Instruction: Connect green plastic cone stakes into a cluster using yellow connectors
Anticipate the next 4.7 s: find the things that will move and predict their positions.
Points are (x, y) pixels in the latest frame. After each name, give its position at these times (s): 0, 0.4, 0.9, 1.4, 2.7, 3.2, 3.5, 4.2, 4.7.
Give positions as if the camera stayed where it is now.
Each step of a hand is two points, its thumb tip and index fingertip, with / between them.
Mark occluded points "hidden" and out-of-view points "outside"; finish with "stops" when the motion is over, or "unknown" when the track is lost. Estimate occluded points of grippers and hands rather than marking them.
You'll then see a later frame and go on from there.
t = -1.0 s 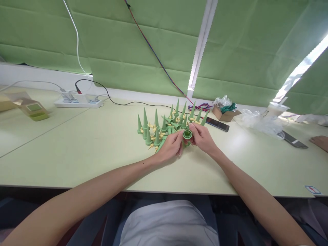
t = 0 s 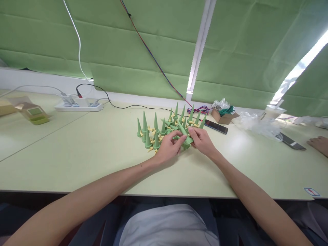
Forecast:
green plastic cone stake: (185, 135) (184, 133) (184, 134) (184, 135) (183, 140) (179, 137) (179, 137) (179, 138) (179, 140)
left hand: (188, 135)/(183, 141) (189, 138)/(184, 136) (188, 140)/(186, 137) (188, 138)/(186, 136) (182, 131)/(183, 142) (187, 134)/(184, 142) (187, 134)/(185, 141) (190, 136)/(185, 142) (190, 138)/(184, 142)
right hand: (188, 127)/(195, 139) (187, 128)/(195, 141) (186, 129)/(194, 142) (186, 128)/(193, 141) (184, 131)/(189, 144) (184, 134)/(190, 145) (183, 135)/(190, 145) (185, 136)/(190, 145) (187, 138)/(190, 145)

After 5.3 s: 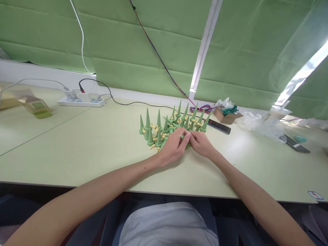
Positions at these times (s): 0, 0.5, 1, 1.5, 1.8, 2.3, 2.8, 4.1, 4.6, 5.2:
green plastic cone stake: (182, 137) (184, 135) (186, 134) (188, 135) (189, 135) (192, 138) stops
left hand: (190, 134)/(187, 141) (188, 135)/(190, 142) (182, 126)/(182, 129) (187, 129)/(185, 132) (188, 131)/(186, 129) (191, 134)/(186, 128) (192, 135)/(187, 128) (194, 139)/(189, 130) (194, 139)/(188, 132) (193, 139)/(188, 133)
right hand: (187, 133)/(193, 142) (187, 130)/(194, 142) (192, 125)/(195, 139) (193, 126)/(194, 139) (193, 125)/(195, 139) (194, 125)/(196, 139) (194, 125)/(197, 138) (193, 125)/(198, 137) (189, 126)/(196, 138) (189, 127)/(196, 138)

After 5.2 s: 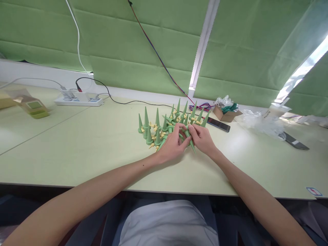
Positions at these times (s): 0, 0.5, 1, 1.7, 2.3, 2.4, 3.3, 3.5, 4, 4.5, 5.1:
green plastic cone stake: (190, 139) (190, 138) (188, 138) (188, 137) (188, 131) (188, 130) (185, 130) (185, 130) (186, 130) (189, 135) (187, 130)
left hand: (192, 137)/(187, 131) (192, 138)/(187, 131) (191, 138)/(186, 132) (190, 138)/(186, 131) (190, 137)/(184, 128) (190, 135)/(183, 129) (184, 124)/(187, 144) (184, 126)/(187, 143) (189, 131)/(189, 142) (190, 130)/(188, 136) (190, 132)/(185, 131)

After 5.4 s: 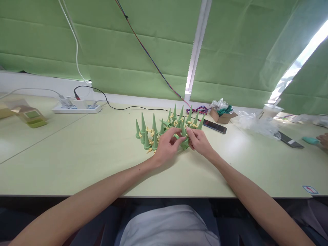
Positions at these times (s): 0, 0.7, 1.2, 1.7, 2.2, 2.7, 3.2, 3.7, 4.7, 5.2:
green plastic cone stake: (184, 135) (182, 134) (182, 135) (180, 139) (181, 138) (181, 138) (180, 140) (180, 138) (183, 134) (181, 134)
left hand: (186, 137)/(182, 136) (187, 138)/(181, 140) (187, 138)/(179, 141) (187, 142)/(182, 143) (185, 141)/(176, 146) (185, 140)/(183, 141) (185, 141)/(181, 146) (184, 141)/(185, 143) (187, 137)/(181, 134) (190, 136)/(181, 134)
right hand: (186, 128)/(193, 140) (184, 129)/(192, 142) (184, 129)/(192, 142) (182, 134)/(189, 144) (183, 132)/(190, 144) (183, 130)/(189, 143) (182, 133)/(188, 145) (182, 132)/(189, 145) (187, 127)/(192, 141) (185, 128)/(190, 142)

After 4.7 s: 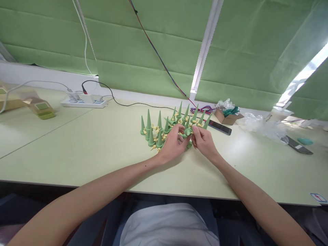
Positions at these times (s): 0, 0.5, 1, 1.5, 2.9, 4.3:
left hand: (192, 135)/(186, 132) (195, 135)/(186, 132) (193, 134)/(187, 133) (190, 136)/(187, 133) (191, 135)/(189, 136) (193, 139)/(188, 143)
right hand: (193, 126)/(196, 140) (191, 127)/(195, 141) (188, 129)/(195, 142) (188, 129)/(194, 142) (187, 129)/(195, 143) (185, 131)/(196, 143)

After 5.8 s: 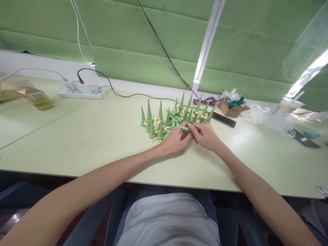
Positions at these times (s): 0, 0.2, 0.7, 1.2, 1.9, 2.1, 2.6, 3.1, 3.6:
left hand: (194, 133)/(189, 136) (194, 132)/(189, 135) (194, 132)/(191, 138) (194, 133)/(193, 137) (194, 134)/(192, 136) (194, 135)/(193, 137) (194, 135)/(191, 141) (196, 135)/(189, 143) (195, 136)/(195, 139)

